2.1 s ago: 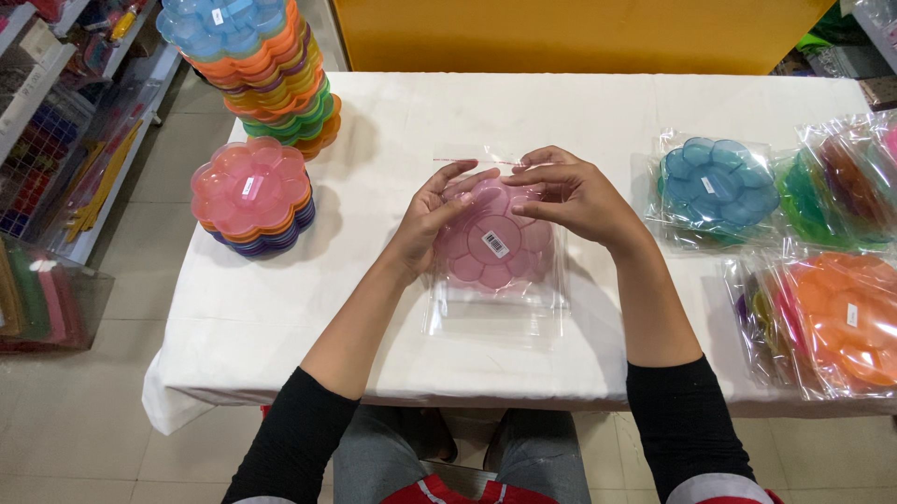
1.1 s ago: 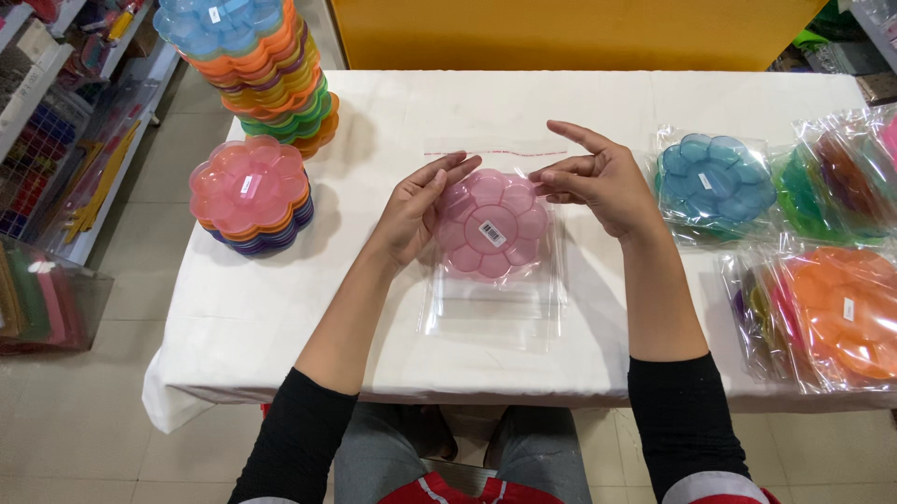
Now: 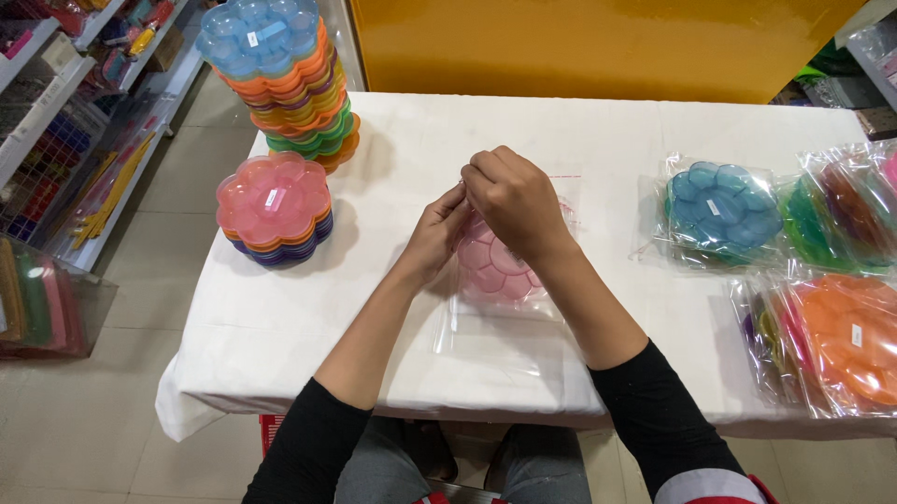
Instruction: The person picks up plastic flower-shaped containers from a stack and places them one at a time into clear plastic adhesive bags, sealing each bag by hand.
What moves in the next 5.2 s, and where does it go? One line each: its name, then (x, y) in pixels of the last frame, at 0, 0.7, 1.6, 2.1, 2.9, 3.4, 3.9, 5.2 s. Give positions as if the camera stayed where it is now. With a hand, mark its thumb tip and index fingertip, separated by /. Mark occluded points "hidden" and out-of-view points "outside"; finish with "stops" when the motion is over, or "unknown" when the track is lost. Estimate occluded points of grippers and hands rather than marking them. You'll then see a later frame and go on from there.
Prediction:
pink flower-shaped container: (505, 252) (503, 255) (516, 250) (520, 251) (529, 252) (522, 258) (523, 265) (528, 276)
clear plastic adhesive bag: (507, 260) (506, 263) (517, 263) (520, 265) (528, 272) (522, 277) (522, 281) (526, 291)
thin red adhesive backing strip: (533, 175) (532, 179) (612, 152) hidden hidden hidden hidden hidden
left hand: (472, 205)/(479, 181) (475, 204)/(480, 177) (474, 197)/(482, 165) (476, 199)/(486, 164) (472, 202)/(484, 192) (470, 206)/(479, 193) (464, 215)/(464, 215) (465, 220)/(463, 225)
right hand: (470, 176)/(474, 182) (470, 178)/(472, 181) (672, 119)/(680, 119) (598, 256)/(595, 247) (585, 209)/(580, 200) (587, 219)/(584, 205) (593, 232)/(591, 225) (597, 240)/(606, 251)

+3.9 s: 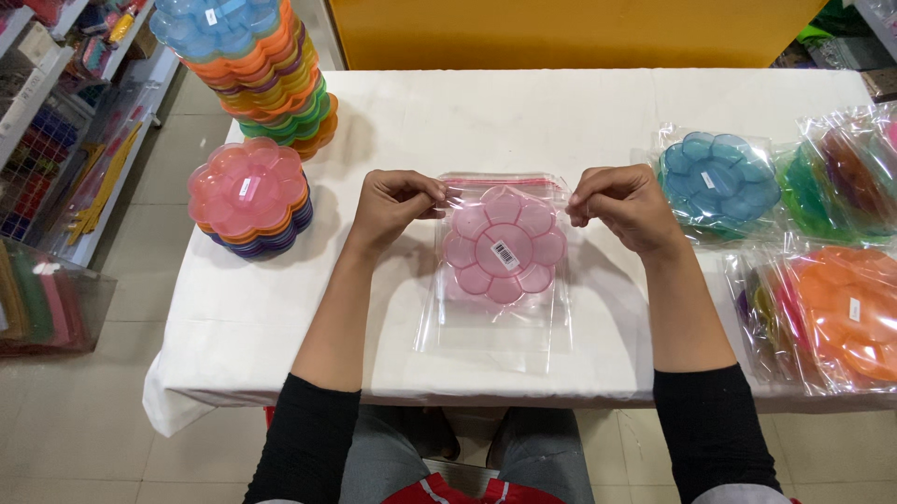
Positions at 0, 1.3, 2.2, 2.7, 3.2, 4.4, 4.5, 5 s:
pink flower-shaped container: (503, 246) (506, 258) (503, 254) (500, 251) (486, 223) (723, 166) stops
clear plastic adhesive bag: (502, 263) (505, 274) (501, 270) (498, 268) (487, 243) (717, 171) stops
left hand: (442, 197)/(442, 197) (442, 202)/(439, 207) (458, 212)/(440, 205) (455, 207)/(458, 199) (449, 195)/(433, 183) (460, 221)/(443, 215) (463, 231)/(440, 221) (439, 232)/(425, 189)
right hand: (577, 209)/(575, 202) (580, 218)/(590, 229) (579, 219)/(583, 225) (579, 217)/(576, 222) (569, 221)/(572, 224) (759, 194)/(728, 208) (766, 192)/(734, 210) (530, 246)/(522, 215)

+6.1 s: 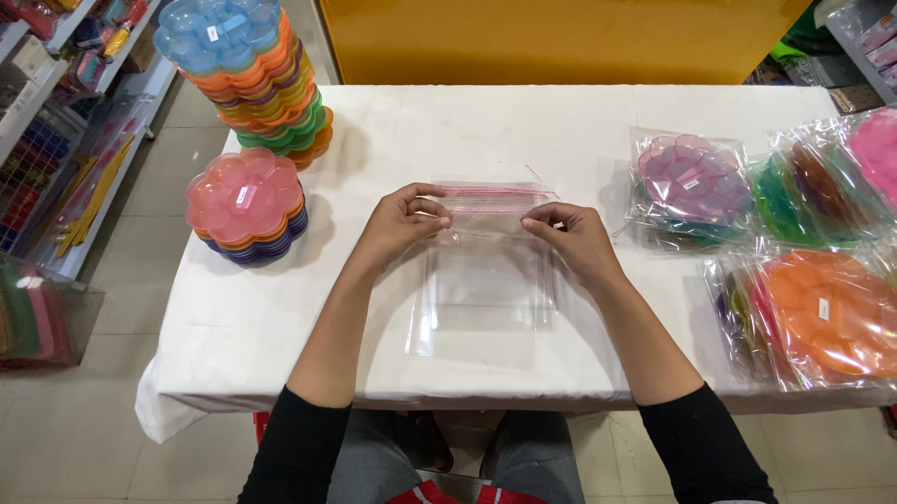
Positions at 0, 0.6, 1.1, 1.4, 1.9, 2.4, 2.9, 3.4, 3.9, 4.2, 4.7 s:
pink flower-shaped container: (242, 195) (245, 197) (242, 169) (375, 174) (457, 174) (459, 172) (474, 186) (480, 188) (525, 174) (515, 185) (501, 197)
left hand: (447, 226)/(445, 191) (276, 239)/(252, 215) (240, 207)/(225, 197) (315, 190)/(343, 176) (431, 193)/(414, 167) (433, 191)/(419, 169) (447, 204)/(433, 169) (460, 240)/(439, 168) (467, 243)/(462, 190) (471, 253)/(464, 203) (478, 243)/(475, 203)
right hand: (520, 225)/(522, 216) (525, 221)/(524, 212) (525, 220)/(524, 212) (525, 223)/(523, 215) (515, 234)/(513, 228) (521, 237)/(519, 216) (509, 230)/(511, 196) (509, 224)/(511, 199) (563, 192)/(562, 179) (552, 198)/(553, 180) (530, 212)/(533, 191)

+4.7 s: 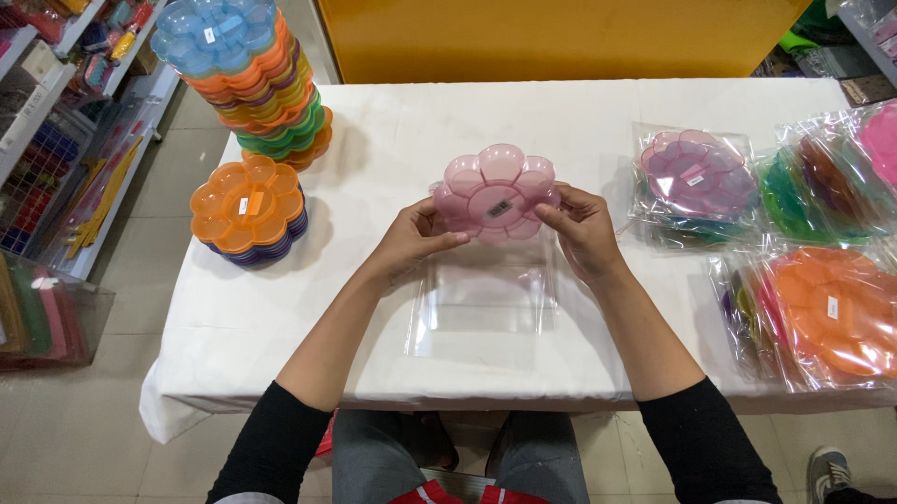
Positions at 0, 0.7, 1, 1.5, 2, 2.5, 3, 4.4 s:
pink flower-shaped container: (498, 195) (484, 224) (484, 230) (483, 243) (477, 265) (480, 271) (495, 263) (487, 268)
left hand: (475, 241)/(472, 202) (461, 221)/(460, 184) (459, 219)/(460, 184) (461, 220)/(468, 188) (452, 208)/(462, 180) (455, 210)/(456, 179) (440, 204)/(456, 182) (445, 212)/(458, 191)
right hand: (528, 210)/(530, 189) (511, 234)/(520, 184) (503, 246)/(510, 188) (509, 237)/(509, 193) (509, 237)/(509, 219) (504, 243)/(502, 228) (528, 209)/(547, 152) (449, 197)/(448, 196)

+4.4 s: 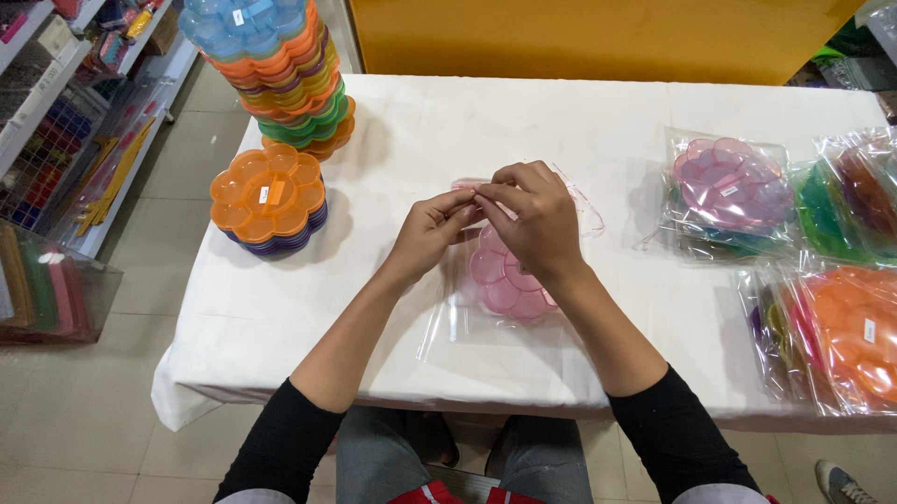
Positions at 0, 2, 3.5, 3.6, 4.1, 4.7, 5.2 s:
left hand: (475, 210)/(488, 189) (460, 195)/(473, 188) (461, 206)/(472, 185) (461, 207)/(471, 187) (459, 216)/(468, 208) (451, 224)/(455, 225) (449, 220)/(456, 224)
right hand: (480, 194)/(480, 194) (595, 484)/(587, 486) (583, 216)/(577, 199) (583, 221)/(578, 203) (588, 226)/(587, 215) (593, 239)/(592, 247) (586, 244)/(579, 256)

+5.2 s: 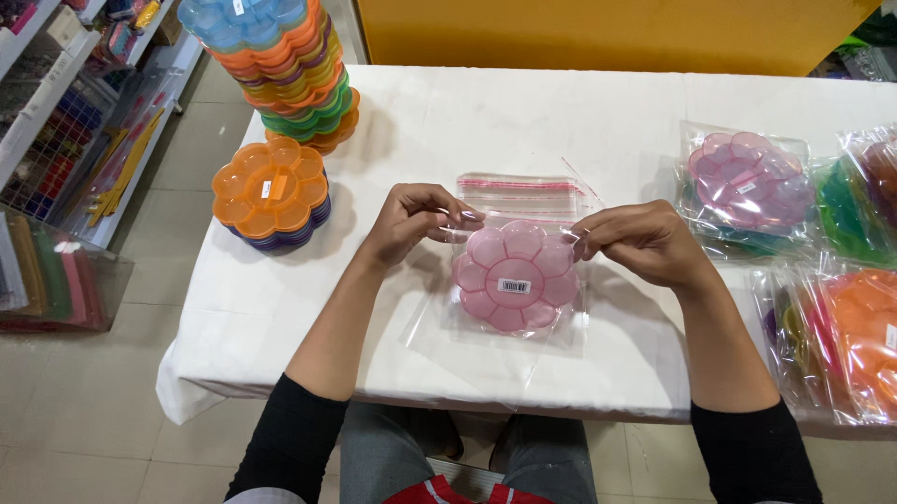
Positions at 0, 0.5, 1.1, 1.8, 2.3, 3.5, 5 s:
pink flower-shaped container: (516, 277) (517, 273) (523, 265) (777, 134) (784, 180) (768, 182) (768, 182)
clear plastic adhesive bag: (500, 294) (503, 290) (508, 285) (783, 135) (777, 186) (762, 188) (762, 188)
left hand: (453, 219)/(460, 222) (471, 229)/(455, 197) (470, 226)/(465, 184) (500, 256)/(503, 233) (492, 252)/(499, 225) (476, 223)/(446, 153) (330, 196)/(310, 169)
right hand: (595, 245)/(586, 257) (594, 240)/(586, 258) (582, 240)/(586, 201) (805, 168)/(843, 150) (714, 205)/(727, 193) (539, 227)/(550, 201) (550, 225)/(553, 212)

